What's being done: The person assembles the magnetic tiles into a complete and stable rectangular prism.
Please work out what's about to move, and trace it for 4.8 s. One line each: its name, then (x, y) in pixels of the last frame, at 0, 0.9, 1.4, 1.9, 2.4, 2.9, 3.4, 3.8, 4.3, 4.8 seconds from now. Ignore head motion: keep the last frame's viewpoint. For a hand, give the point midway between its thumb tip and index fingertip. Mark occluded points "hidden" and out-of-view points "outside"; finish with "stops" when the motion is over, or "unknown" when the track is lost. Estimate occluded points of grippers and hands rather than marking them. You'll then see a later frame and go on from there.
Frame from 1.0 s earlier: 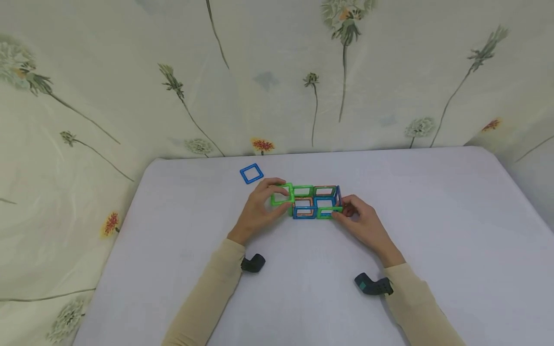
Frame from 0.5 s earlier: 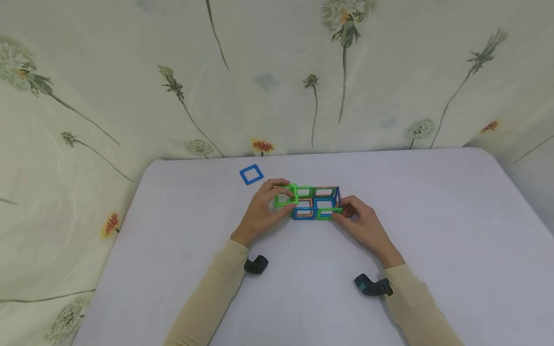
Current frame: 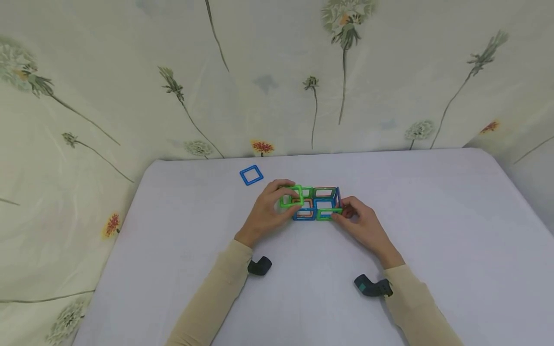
green square magnetic tile: (291, 196) (301, 198) stops
left hand: (308, 202) (318, 205) stops

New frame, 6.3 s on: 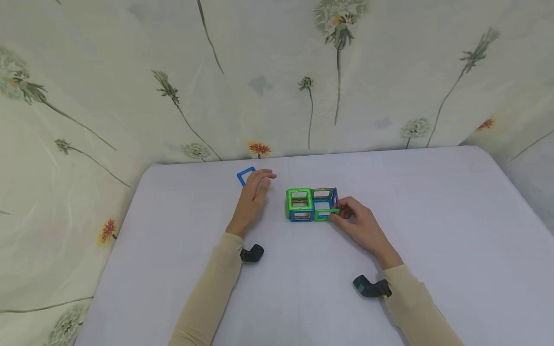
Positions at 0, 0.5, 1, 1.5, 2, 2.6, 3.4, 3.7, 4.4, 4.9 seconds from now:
blue square magnetic tile: (248, 177) (250, 177) (250, 177) (250, 177) (250, 179) (251, 178) (252, 177) (253, 178) (257, 174) (267, 173)
left hand: (283, 178) (269, 173) (263, 175) (263, 178) (263, 178) (264, 179) (265, 179) (266, 179) (270, 177) (279, 177)

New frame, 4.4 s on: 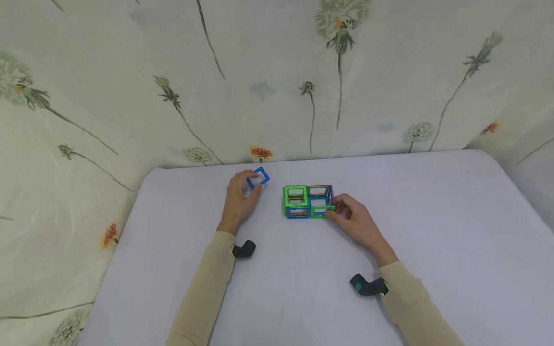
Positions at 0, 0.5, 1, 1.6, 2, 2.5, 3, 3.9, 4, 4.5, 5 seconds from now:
blue square magnetic tile: (258, 178) (269, 177) (281, 175) (290, 177) (295, 179) (301, 181) (307, 183) (315, 188) (315, 188) (318, 189) (320, 191)
left hand: (271, 181) (280, 181) (293, 179) (301, 181) (306, 183) (312, 185) (317, 188) (326, 192) (326, 192) (329, 192) (331, 194)

